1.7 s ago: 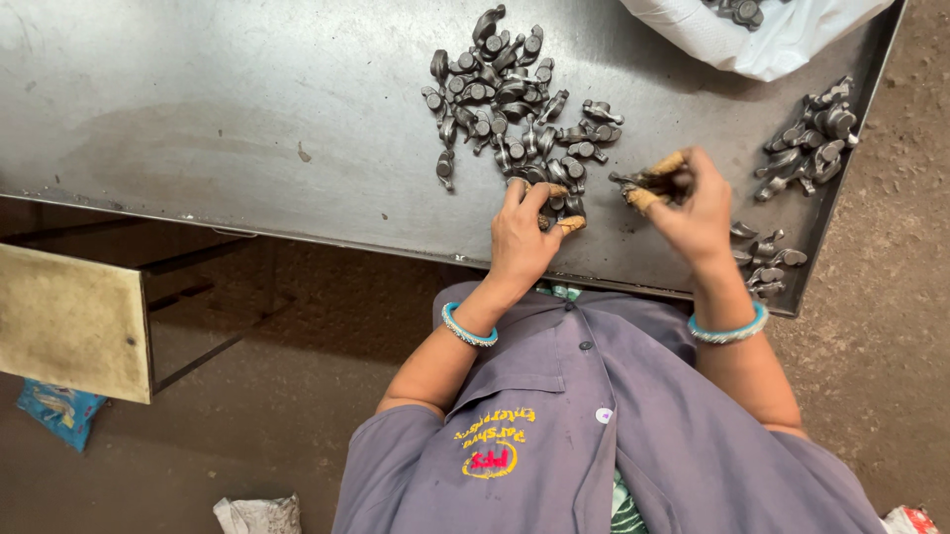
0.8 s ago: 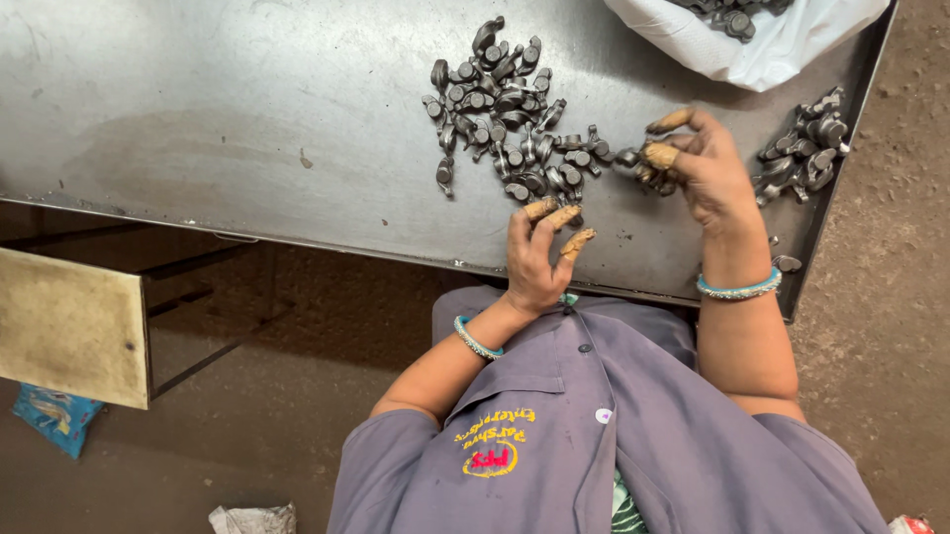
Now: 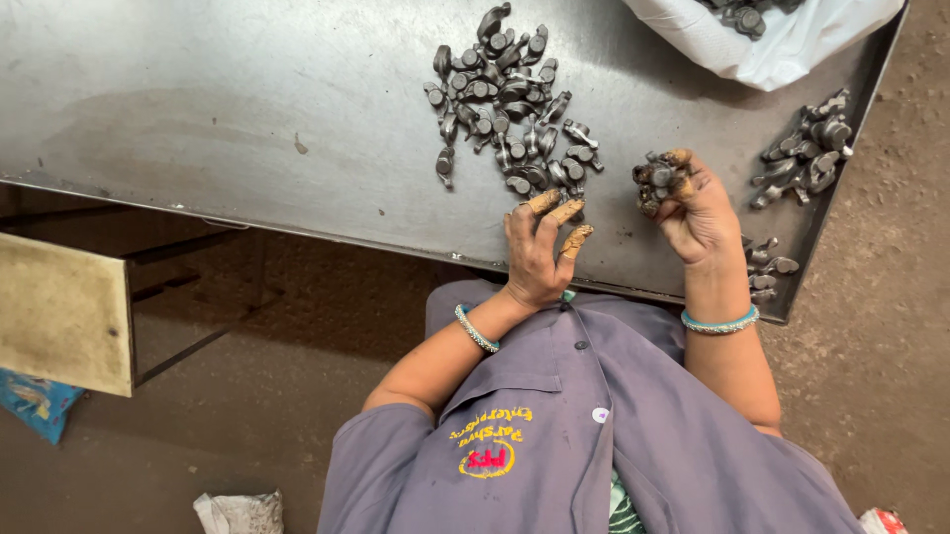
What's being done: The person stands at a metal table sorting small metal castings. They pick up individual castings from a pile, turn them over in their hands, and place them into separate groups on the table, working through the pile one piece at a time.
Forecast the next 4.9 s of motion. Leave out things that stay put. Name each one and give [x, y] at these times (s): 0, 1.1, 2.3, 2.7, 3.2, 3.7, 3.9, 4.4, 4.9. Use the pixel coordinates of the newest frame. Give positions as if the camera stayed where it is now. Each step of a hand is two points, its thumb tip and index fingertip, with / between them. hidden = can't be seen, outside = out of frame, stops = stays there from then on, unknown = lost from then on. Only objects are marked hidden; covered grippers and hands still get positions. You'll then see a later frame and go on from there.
small dark metal casting: [579, 133] [620, 149] hidden hidden hidden hidden hidden hidden hidden
small dark metal casting: hidden hidden hidden hidden [586, 191] [635, 194] [643, 195] hidden hidden
left hand: [582, 234]/[573, 204] [586, 233]/[576, 202] [589, 228]/[577, 188] [595, 223]/[595, 199] [566, 220]/[555, 192] [549, 205]/[541, 179] [530, 195]/[518, 162] [531, 203]/[510, 157] [547, 211]/[528, 166]
right hand: [666, 166]/[667, 152] [630, 138]/[636, 127] [648, 201]/[656, 175] [634, 212]/[631, 195] [620, 197]/[644, 161] [642, 200]/[648, 173] [657, 200]/[652, 180] [622, 163]/[634, 126] [610, 190]/[597, 175]

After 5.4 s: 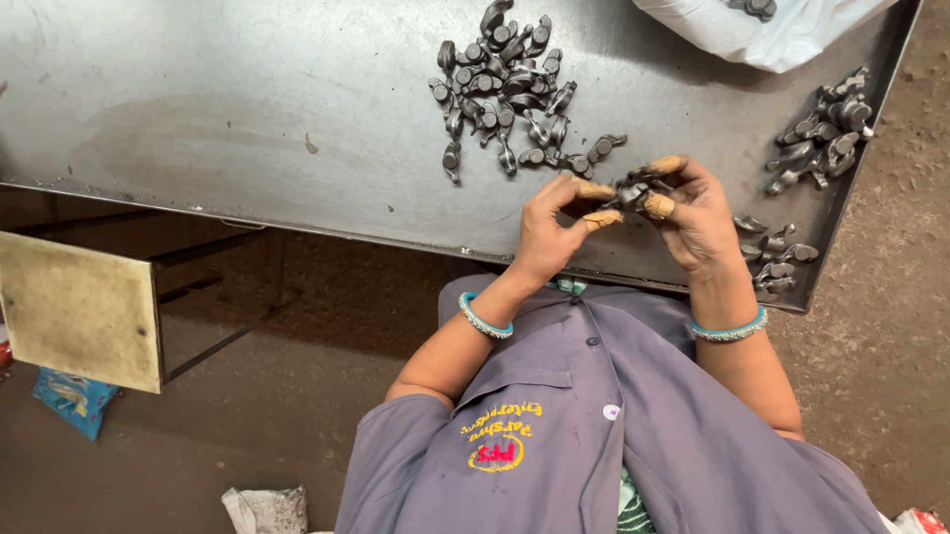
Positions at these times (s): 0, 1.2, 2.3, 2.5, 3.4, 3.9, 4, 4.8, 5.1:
small dark metal casting: [604, 147] [624, 142] hidden hidden hidden hidden hidden hidden hidden
small dark metal casting: hidden [599, 194] [599, 194] [599, 194] [599, 194] [618, 186] [618, 185] hidden hidden
small dark metal casting: hidden hidden hidden hidden [557, 184] [561, 187] [568, 187] [617, 193] [618, 199]
left hand: [600, 215]/[604, 187] [573, 197]/[562, 173] [567, 202]/[540, 165] [548, 202]/[518, 150] [557, 201]/[532, 147] [563, 208]/[555, 158] [571, 211]/[565, 161] [605, 209]/[590, 172] [591, 197]/[587, 165]
right hand: [651, 197]/[660, 169] [622, 167]/[627, 142] [659, 146]/[663, 111] [585, 180]/[576, 149] [668, 164]/[677, 127] [617, 190]/[630, 171] [631, 190]/[645, 168] [640, 197]/[636, 174] [637, 201]/[630, 186]

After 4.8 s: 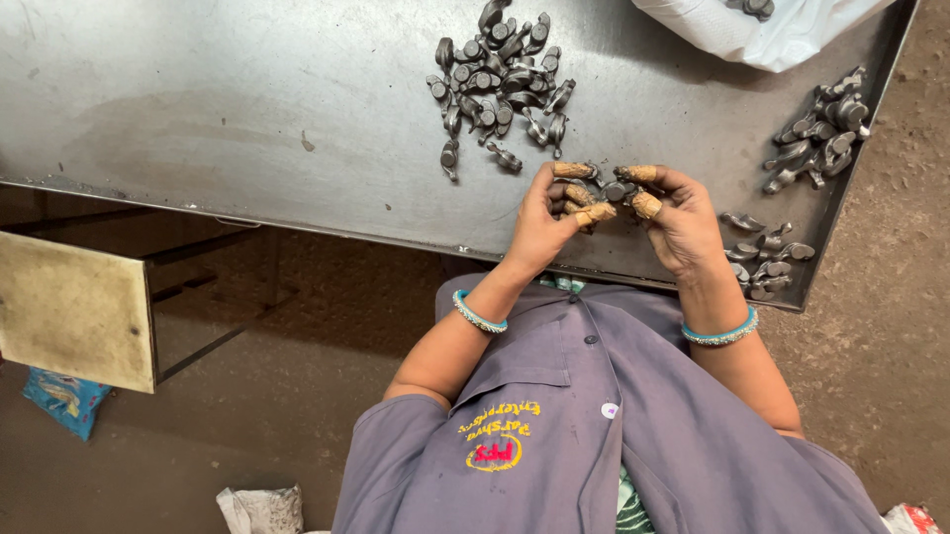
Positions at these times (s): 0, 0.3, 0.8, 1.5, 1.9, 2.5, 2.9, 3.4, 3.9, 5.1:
small dark metal casting: hidden hidden [586, 172] [617, 181] [610, 194] hidden hidden hidden hidden hidden
small dark metal casting: hidden hidden hidden hidden hidden [578, 165] [617, 181] [630, 200] hidden hidden
small dark metal casting: hidden hidden hidden hidden hidden hidden hidden hidden [574, 175] [598, 190]
left hand: [603, 208]/[588, 171] [589, 195]/[584, 164] [488, 171]/[454, 132] [590, 210]/[571, 160] [588, 208]/[587, 186] [545, 206]/[534, 154] [559, 211]/[546, 160] [575, 195]/[548, 149] [569, 193]/[551, 150] [478, 150]/[442, 69]
right hand: [637, 196]/[634, 173] [634, 200]/[628, 185] [620, 171]/[624, 132] [633, 190]/[632, 163] [626, 199]/[618, 179] [598, 181]/[580, 143] [609, 197]/[619, 176] [645, 198]/[632, 178] [620, 182]/[618, 144] [601, 197]/[603, 173]

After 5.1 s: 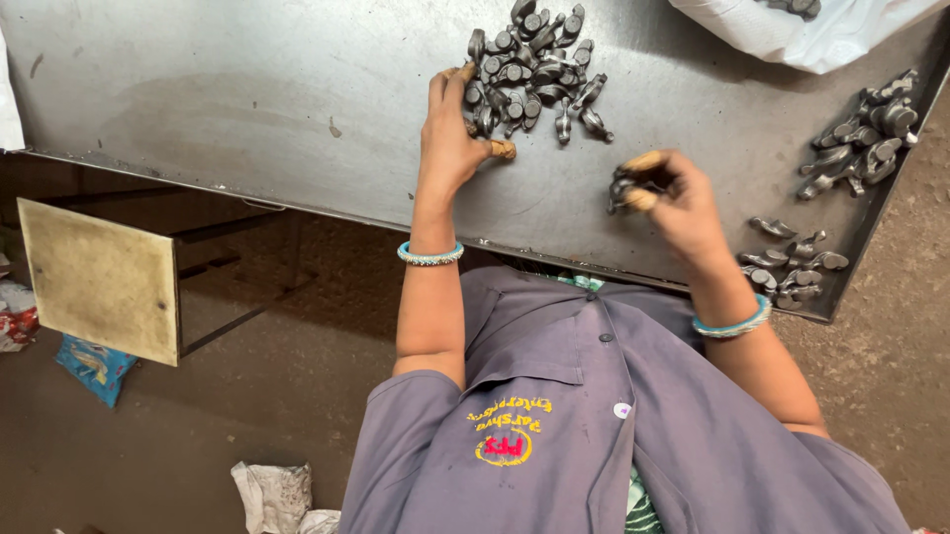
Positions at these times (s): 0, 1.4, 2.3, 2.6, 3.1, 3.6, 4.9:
left hand: [502, 143]/[471, 60] [584, 214]/[557, 146] [593, 212]/[566, 153] [609, 228]/[599, 171] [813, 500]/[856, 511] [805, 520]/[838, 526] [525, 174]/[500, 98]
right hand: [625, 196]/[629, 171] [615, 140]/[633, 108] [692, 132]/[705, 111] [604, 179]/[589, 149] [652, 191]/[659, 162] [653, 189]/[642, 171] [602, 184]/[574, 156]

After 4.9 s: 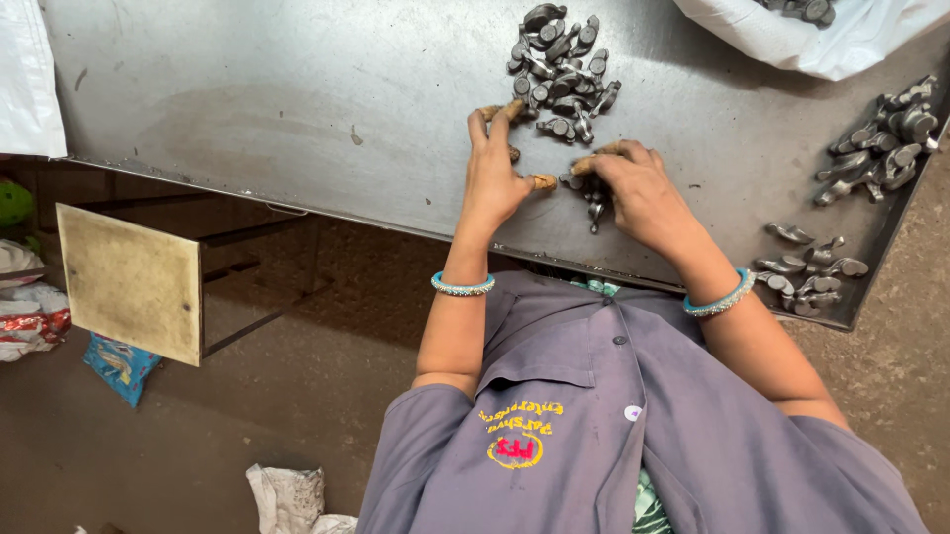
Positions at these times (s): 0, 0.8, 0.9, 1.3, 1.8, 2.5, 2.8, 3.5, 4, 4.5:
small dark metal casting: [591, 185] [645, 199] [639, 200] [636, 200] [638, 205] [759, 234] [775, 244] stops
small dark metal casting: [595, 212] [595, 212] [595, 212] [595, 212] [595, 212] [595, 212] [595, 212] [663, 210] hidden hidden
small dark metal casting: hidden [573, 184] [573, 184] [573, 184] [573, 184] [573, 184] [573, 184] [573, 184] [573, 184] [602, 202]
left hand: [540, 180]/[515, 107] [546, 185]/[535, 124] [546, 184]/[534, 124] [554, 185]/[543, 123] [618, 195]/[607, 152] [556, 169]/[546, 127] [536, 175]/[538, 123] [538, 164]/[541, 120] [550, 163]/[552, 130] [562, 178]/[561, 148]
right hand: [616, 190]/[588, 163] [667, 204]/[656, 182] [660, 207]/[657, 183] [656, 216]/[654, 182] [656, 224]/[643, 185] [738, 241]/[758, 224] [657, 234]/[645, 220] [676, 214]/[661, 190] [637, 176]/[642, 135] [615, 223]/[607, 208]

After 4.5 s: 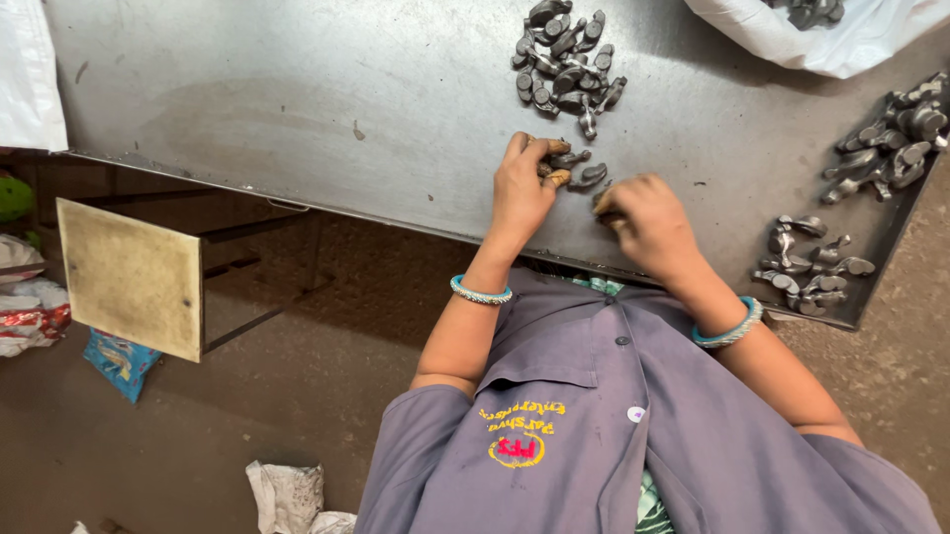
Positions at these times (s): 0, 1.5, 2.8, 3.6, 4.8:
small dark metal casting: hidden [606, 172] [647, 209] hidden hidden
left hand: [565, 175]/[565, 145] [565, 118]/[555, 9] [622, 210]/[626, 194] [576, 194]/[566, 154] [557, 184]/[532, 110]
right hand: [618, 221]/[610, 206] [619, 172]/[635, 134] [662, 201]/[656, 185] [624, 166]/[630, 153] [650, 181]/[668, 140]

